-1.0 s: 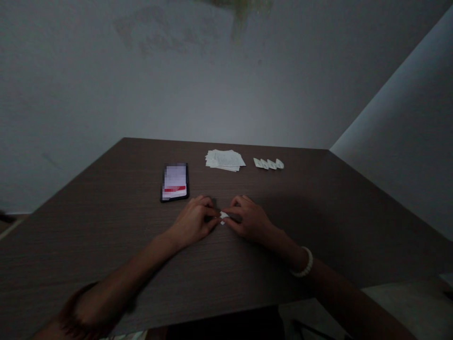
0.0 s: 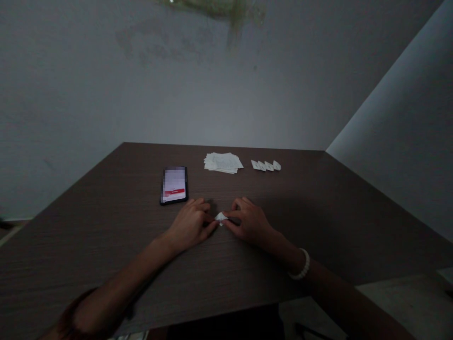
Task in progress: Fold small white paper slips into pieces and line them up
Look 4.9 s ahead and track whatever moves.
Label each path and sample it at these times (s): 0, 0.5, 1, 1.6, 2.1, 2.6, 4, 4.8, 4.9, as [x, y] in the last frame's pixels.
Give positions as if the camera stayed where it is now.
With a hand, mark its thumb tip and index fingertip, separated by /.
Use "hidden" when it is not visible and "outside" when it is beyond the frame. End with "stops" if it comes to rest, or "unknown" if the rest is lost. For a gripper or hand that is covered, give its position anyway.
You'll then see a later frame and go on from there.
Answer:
left hand: [217, 222]/[211, 228] [220, 220]/[213, 223] [219, 219]/[221, 218] [222, 221]/[222, 215] [219, 224]/[222, 216] [220, 224]/[221, 215] [219, 217]/[219, 220] stops
right hand: [224, 221]/[224, 217] [225, 222]/[222, 217] [226, 224]/[229, 226] [231, 225]/[229, 225] [231, 225]/[228, 225] [226, 221]/[225, 216] stops

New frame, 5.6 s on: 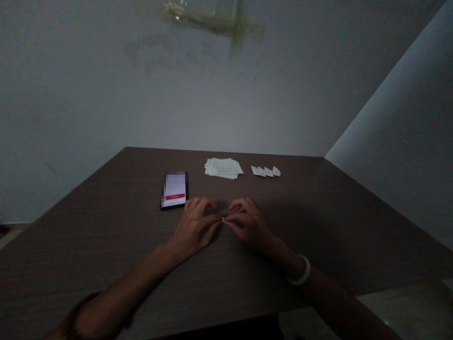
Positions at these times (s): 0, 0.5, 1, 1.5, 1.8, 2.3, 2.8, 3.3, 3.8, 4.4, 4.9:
right hand: [226, 223]/[225, 223] [227, 222]/[225, 222] [230, 222]/[227, 222] [230, 221]/[228, 221] [232, 219]/[230, 217] [237, 218]/[228, 212] [230, 218]/[227, 214] [231, 221]/[226, 218] [229, 222]/[225, 218] [228, 220]/[228, 221] [227, 222]/[228, 223]

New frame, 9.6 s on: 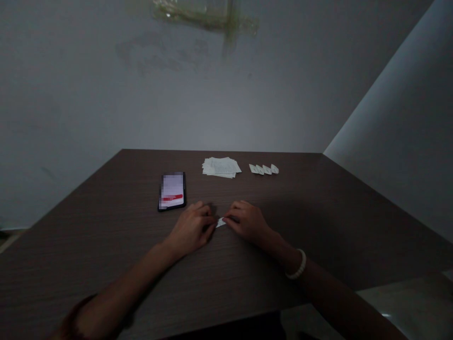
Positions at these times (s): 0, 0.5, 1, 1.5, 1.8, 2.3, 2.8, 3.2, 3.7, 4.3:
left hand: [216, 224]/[216, 228] [219, 230]/[222, 233] [216, 232]/[217, 233] [216, 230]/[220, 231] [216, 228]/[221, 229] [214, 234]/[211, 239] [212, 230]/[218, 227] [212, 235]/[214, 233] [211, 234]/[210, 236] [212, 235]/[208, 235]
right hand: [224, 220]/[226, 219] [227, 221]/[226, 219] [228, 222]/[229, 222] [232, 218]/[236, 221] [229, 223]/[227, 224] [225, 224]/[228, 224] [226, 223]/[220, 222] [226, 224]/[221, 222] [230, 233]/[226, 231] [233, 228]/[227, 222]

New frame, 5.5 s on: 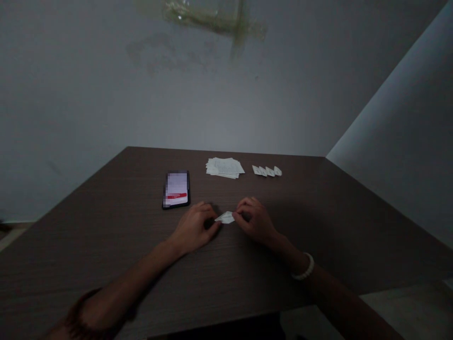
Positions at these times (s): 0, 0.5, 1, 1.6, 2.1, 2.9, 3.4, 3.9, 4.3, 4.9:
left hand: [220, 223]/[218, 224] [218, 219]/[217, 226] [221, 219]/[218, 226] [214, 213]/[209, 222] [214, 214]/[209, 223] [217, 215]/[209, 223] [222, 219]/[213, 225] [223, 221]/[214, 225] [216, 215]/[211, 223] [219, 219]/[220, 216]

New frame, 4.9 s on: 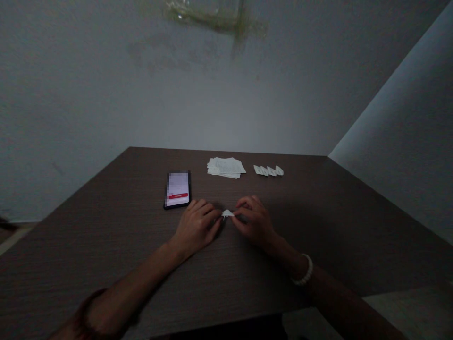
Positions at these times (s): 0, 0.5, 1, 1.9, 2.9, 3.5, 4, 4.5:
small folded white paper slip: [227, 213] [226, 214] [226, 215] [225, 217] [223, 222] [219, 213] [219, 213] [238, 192]
left hand: [220, 219]/[221, 216] [219, 215]/[218, 217] [221, 216]/[220, 220] [221, 217]/[216, 226] [219, 213]/[221, 214] [213, 205]/[214, 208] [212, 205]/[213, 211] [221, 216]/[224, 206]
right hand: [233, 216]/[233, 218] [231, 218]/[229, 217] [233, 216]/[231, 217] [230, 215]/[232, 219] [228, 219]/[229, 218] [226, 228]/[225, 226] [227, 223]/[226, 225] [248, 204]/[246, 206]

